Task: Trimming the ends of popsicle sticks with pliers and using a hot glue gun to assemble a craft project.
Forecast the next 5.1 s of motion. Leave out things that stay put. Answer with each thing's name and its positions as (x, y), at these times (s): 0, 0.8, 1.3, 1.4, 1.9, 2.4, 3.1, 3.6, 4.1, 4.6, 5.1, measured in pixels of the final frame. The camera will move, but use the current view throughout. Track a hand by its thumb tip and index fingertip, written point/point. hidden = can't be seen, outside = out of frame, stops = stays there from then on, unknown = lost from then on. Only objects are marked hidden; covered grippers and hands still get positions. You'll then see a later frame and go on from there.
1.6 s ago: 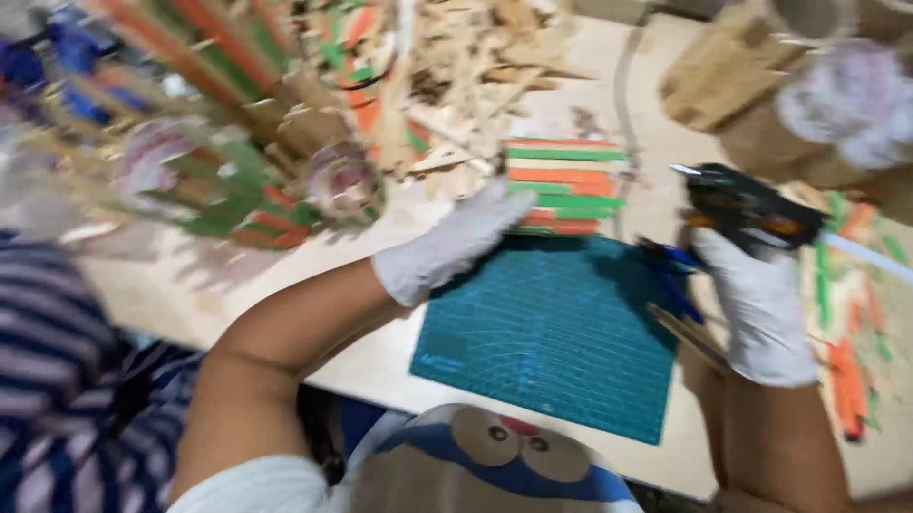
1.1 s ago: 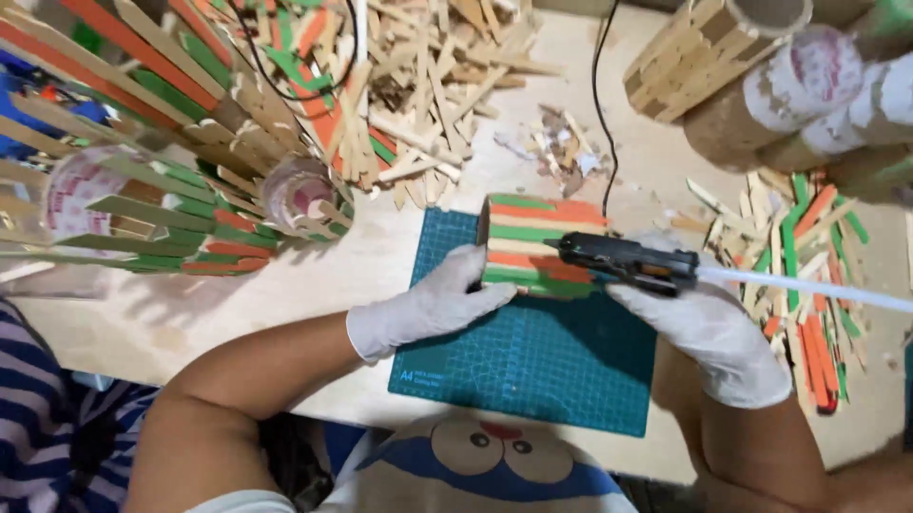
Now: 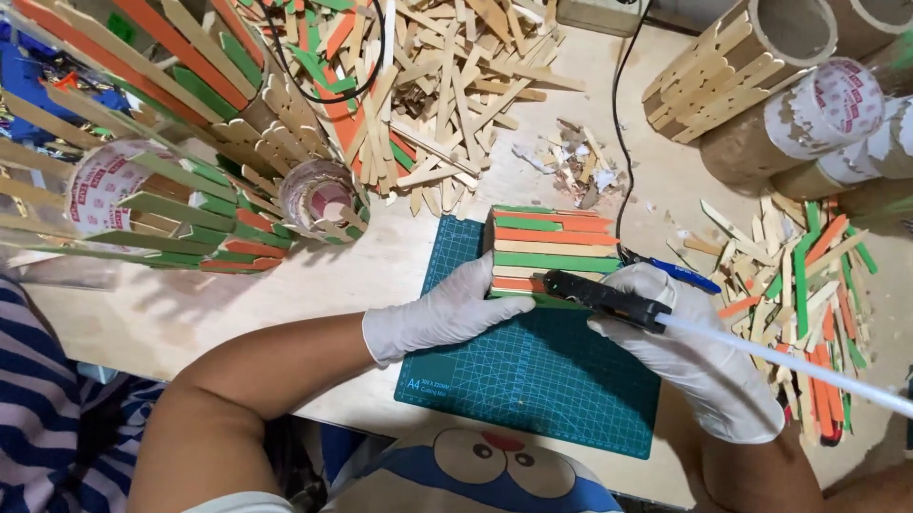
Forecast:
black hot glue gun: (606, 299) (601, 304) (598, 306) (596, 305) (598, 307) (598, 308) (600, 308) (598, 309) (598, 309) (600, 309) (628, 254)
right hand: (589, 322)/(601, 300) (588, 326)/(599, 302) (587, 331)/(598, 298) (583, 330)/(595, 306) (588, 329)/(598, 306) (587, 331)/(599, 306) (586, 329)/(597, 311) (587, 330)/(598, 313) (585, 331)/(598, 312) (584, 330)/(599, 312) (702, 274)/(626, 249)

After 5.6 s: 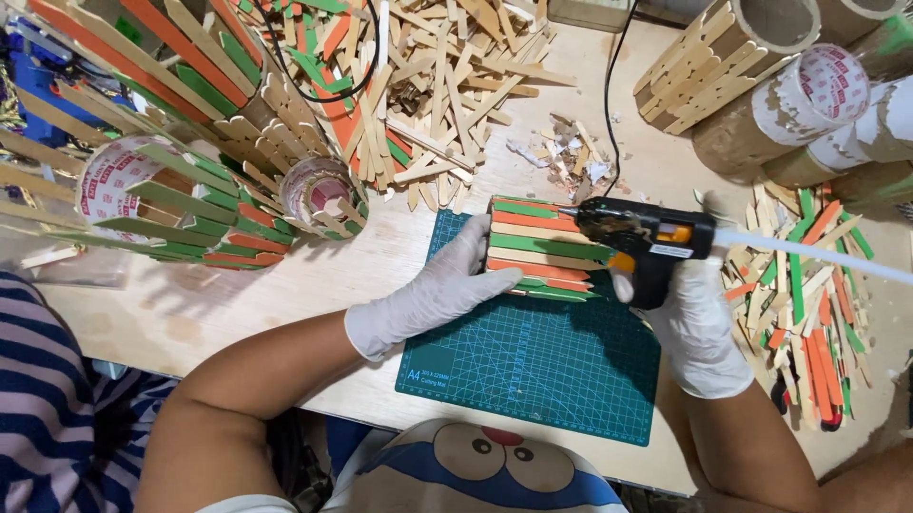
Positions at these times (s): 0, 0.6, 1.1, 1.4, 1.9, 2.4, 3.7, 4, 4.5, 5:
tube covered in colored popsicle sticks: (545, 249) (608, 261) (608, 261) (608, 261) (608, 261) (608, 261) (559, 253) (553, 245) (548, 240) (549, 239)
black hot glue gun: (649, 235) (683, 233) (664, 202) (649, 207) (642, 190) (647, 188) (608, 264) (609, 261) (607, 259) (601, 261)
left hand: (520, 276)/(513, 224) (618, 317)/(599, 254) (635, 299)/(618, 245) (628, 298)/(602, 254) (626, 290)/(596, 253) (635, 281)/(607, 240) (489, 272)/(495, 236) (502, 268)/(522, 242) stops
right hand: (685, 248)/(703, 189) (689, 257)/(698, 217) (753, 282)/(801, 218) (762, 293)/(769, 263) (782, 298)/(815, 215) (808, 268)/(810, 254) (632, 301)/(601, 282) (643, 294)/(618, 269) (626, 297)/(612, 260) (648, 298)/(631, 271)

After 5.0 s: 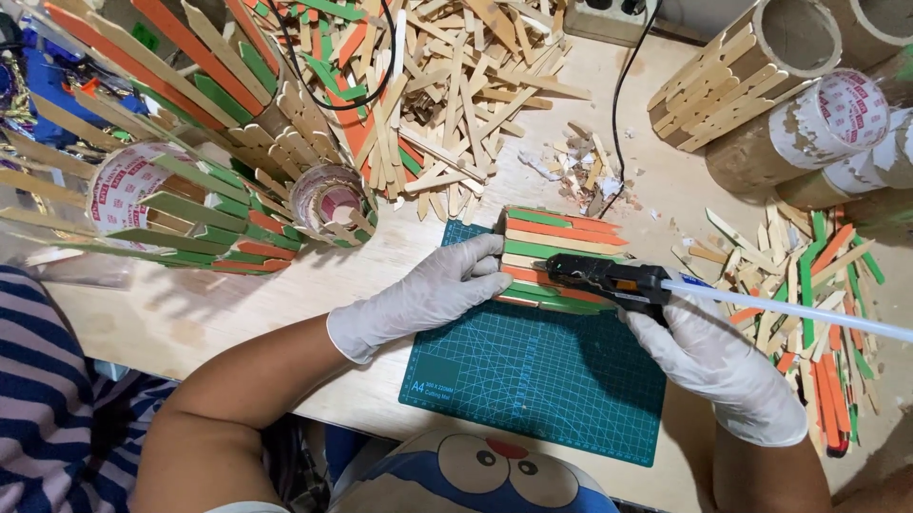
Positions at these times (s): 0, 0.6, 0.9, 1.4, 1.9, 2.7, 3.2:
black hot glue gun: (609, 278) (610, 284) (624, 298) (826, 143) (828, 1) (854, 48) (854, 48)
left hand: (509, 278)/(531, 252) (509, 280)/(530, 256) (515, 285)/(535, 255) (519, 296)/(526, 249) (526, 296)/(533, 247) (510, 305)/(520, 265) (508, 306)/(521, 265)
right hand: (656, 318)/(639, 290) (663, 333)/(636, 316) (693, 315)/(655, 284) (836, 185)/(871, 152) (840, 42)/outside (820, 299)/(846, 233) (827, 288)/(824, 267)

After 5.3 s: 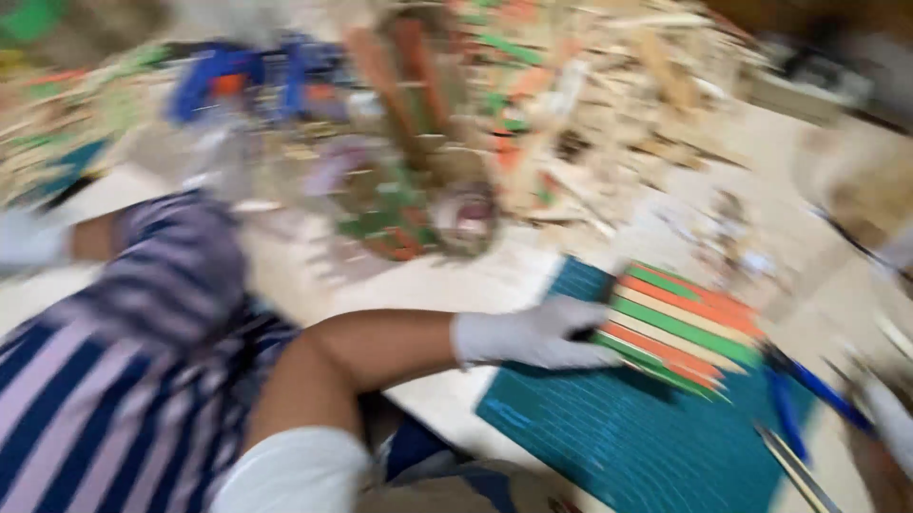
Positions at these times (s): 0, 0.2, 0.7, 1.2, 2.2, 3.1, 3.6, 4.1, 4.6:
tube covered in colored popsicle sticks: (676, 328) (666, 322) (676, 328) (687, 330) (676, 323) (675, 322) (673, 326) (615, 301) (620, 310)
short green stick piece: hidden (861, 350) (879, 410) (748, 376) (665, 317) (641, 326) outside (872, 354) (872, 354)
left hand: (612, 360)/(637, 334) (611, 356)/(637, 331) (623, 358)/(652, 326) (634, 346)/(657, 314) (637, 351)/(654, 320) (632, 350)/(652, 316) (621, 347)/(649, 323) (572, 328)/(588, 302) (579, 335)/(585, 328)
right hand: (858, 328)/(863, 337) (862, 372)/(874, 379) (892, 429)/(886, 405) (775, 402)/(768, 372) (691, 335)/(695, 321) (669, 345)/(670, 335) outside outside outside

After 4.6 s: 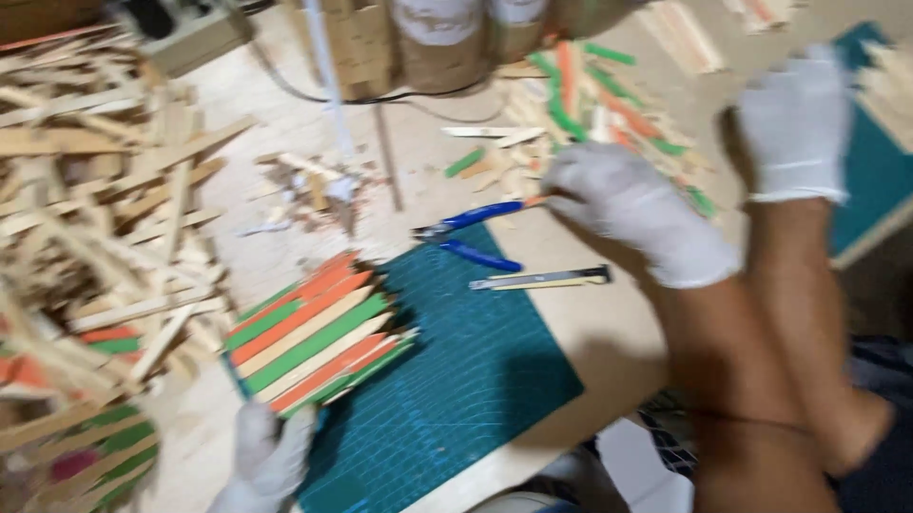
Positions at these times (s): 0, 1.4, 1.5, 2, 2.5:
short orange stick piece: (535, 201) (282, 384) (278, 384) (274, 395) (287, 388)
left hand: (310, 402)/(315, 381) (304, 410)/(298, 349) (318, 401)/(305, 343) (321, 407)/(306, 343) (277, 392)/(302, 332)
right hand: (543, 200)/(545, 194) (316, 381)/(301, 368) (315, 382)/(297, 367) (312, 391)/(281, 384) (304, 381)/(270, 395)

